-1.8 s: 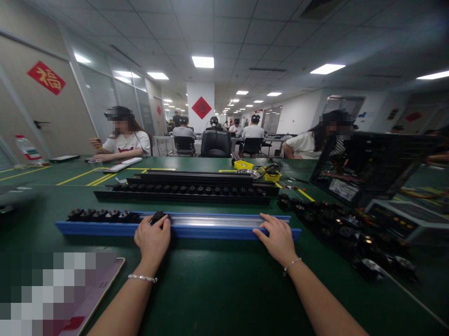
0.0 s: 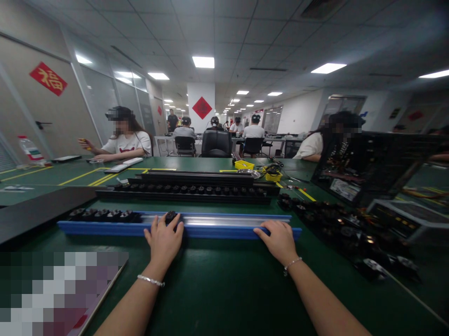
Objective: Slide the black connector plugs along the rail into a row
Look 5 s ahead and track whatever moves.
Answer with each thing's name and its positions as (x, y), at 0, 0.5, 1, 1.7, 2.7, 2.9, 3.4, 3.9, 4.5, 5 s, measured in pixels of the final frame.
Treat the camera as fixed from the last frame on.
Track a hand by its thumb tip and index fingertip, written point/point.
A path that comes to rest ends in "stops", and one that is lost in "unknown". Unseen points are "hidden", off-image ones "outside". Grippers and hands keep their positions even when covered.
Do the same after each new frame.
black connector plug: (170, 217) (176, 218) (183, 218) (190, 218) (196, 219) (198, 219) (202, 219) (206, 220) (208, 220) (210, 218)
left hand: (180, 222)/(179, 215) (185, 223)/(184, 215) (191, 226)/(191, 216) (198, 229)/(198, 217) (188, 228)/(188, 220) (189, 229)/(192, 222) (194, 231)/(197, 223) (198, 234)/(201, 222) (199, 235)/(203, 222) (201, 238)/(205, 222)
right hand: (255, 228)/(259, 230) (255, 227)/(259, 230) (254, 228)/(259, 230) (255, 228)/(259, 230) (255, 228)/(259, 229) (255, 228)/(259, 230) (255, 228)/(259, 230) (256, 228)/(259, 229) (234, 239)/(229, 225) (215, 237)/(208, 225)

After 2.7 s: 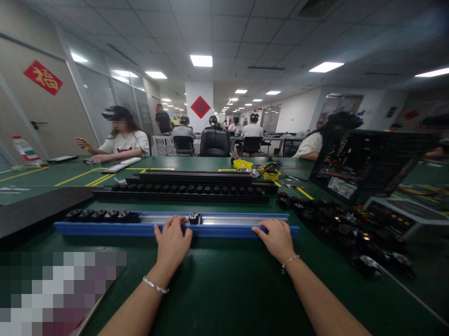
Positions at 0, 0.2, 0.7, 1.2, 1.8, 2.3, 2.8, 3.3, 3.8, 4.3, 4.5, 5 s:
black connector plug: (194, 218) (196, 219) (201, 219) (204, 219) (206, 219) (208, 217) (209, 217) (213, 218) (215, 218) (217, 218) (219, 218) (223, 218)
left hand: (186, 228)/(186, 220) (188, 229)/(190, 222) (192, 230)/(196, 222) (196, 233)/(199, 222) stops
right hand: (253, 226)/(257, 228) (253, 227)/(257, 228) (253, 227)/(257, 228) (254, 226)/(257, 228) (232, 238)/(227, 225) (213, 236)/(207, 224) (216, 234)/(211, 224) (218, 234)/(214, 225) (220, 233)/(216, 225) (222, 232)/(219, 225) (224, 232)/(221, 225) (226, 229)/(225, 225)

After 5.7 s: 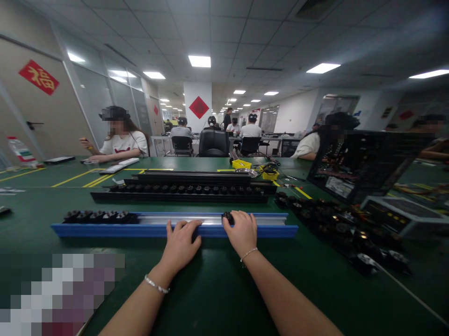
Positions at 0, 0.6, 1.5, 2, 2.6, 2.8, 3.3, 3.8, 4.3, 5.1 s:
black connector plug: (227, 217) (235, 217) (243, 218) (247, 218) (255, 217) (257, 217) (262, 216) (266, 216) (266, 216) (270, 216)
right hand: (226, 218)/(228, 215) (235, 218)/(236, 216) (240, 217)/(243, 218) (245, 217)/(247, 218) (254, 218)/(255, 220) (255, 218)/(257, 219) (261, 218)/(263, 218) (263, 218)/(266, 217) (264, 218)/(267, 216) (267, 218)/(271, 210)

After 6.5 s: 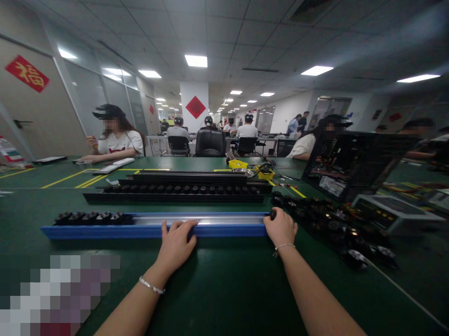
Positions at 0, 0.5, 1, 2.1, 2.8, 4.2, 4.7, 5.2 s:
black connector plug: (273, 215) (276, 213) (280, 212) (288, 213) (304, 211) (291, 206) hidden hidden
left hand: (193, 235)/(198, 223) (192, 235)/(198, 223) (193, 235)/(198, 223) (192, 235)/(197, 223) (192, 235)/(197, 223) (157, 218)/(148, 210) (138, 219)/(127, 217) (139, 219)/(134, 218)
right hand: (271, 218)/(273, 210) (274, 217)/(276, 209) (279, 217)/(281, 207) (287, 217)/(288, 209) (303, 215)/(306, 206) (290, 210)/(289, 202) (262, 219)/(254, 212) (262, 219)/(254, 212)

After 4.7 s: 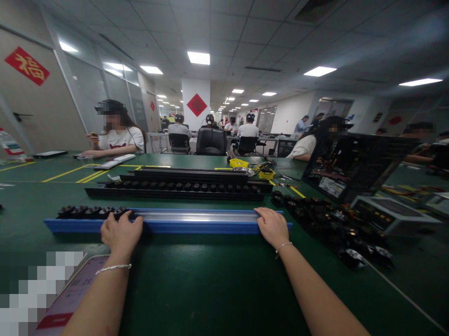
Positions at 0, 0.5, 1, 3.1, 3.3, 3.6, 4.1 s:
black connector plug: (128, 215) (129, 214) (131, 213) hidden (139, 212) (144, 212) (143, 213)

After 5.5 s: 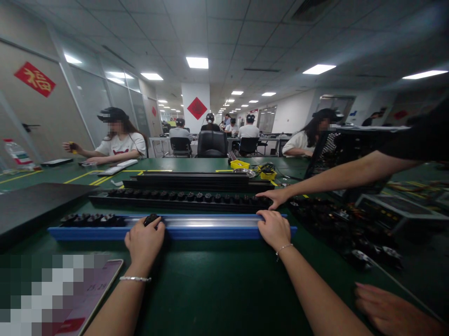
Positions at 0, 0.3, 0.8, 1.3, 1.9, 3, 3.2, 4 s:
black connector plug: (151, 219) (154, 220) (156, 223) (157, 225) (159, 228) (170, 226) (171, 226) (180, 224)
right hand: (263, 220)/(257, 214) (260, 219)/(258, 219) (262, 224)/(260, 222) (266, 229)/(263, 228) (266, 228)/(263, 228) (267, 222)/(264, 228) (266, 221)/(263, 225) (248, 233)/(254, 234)

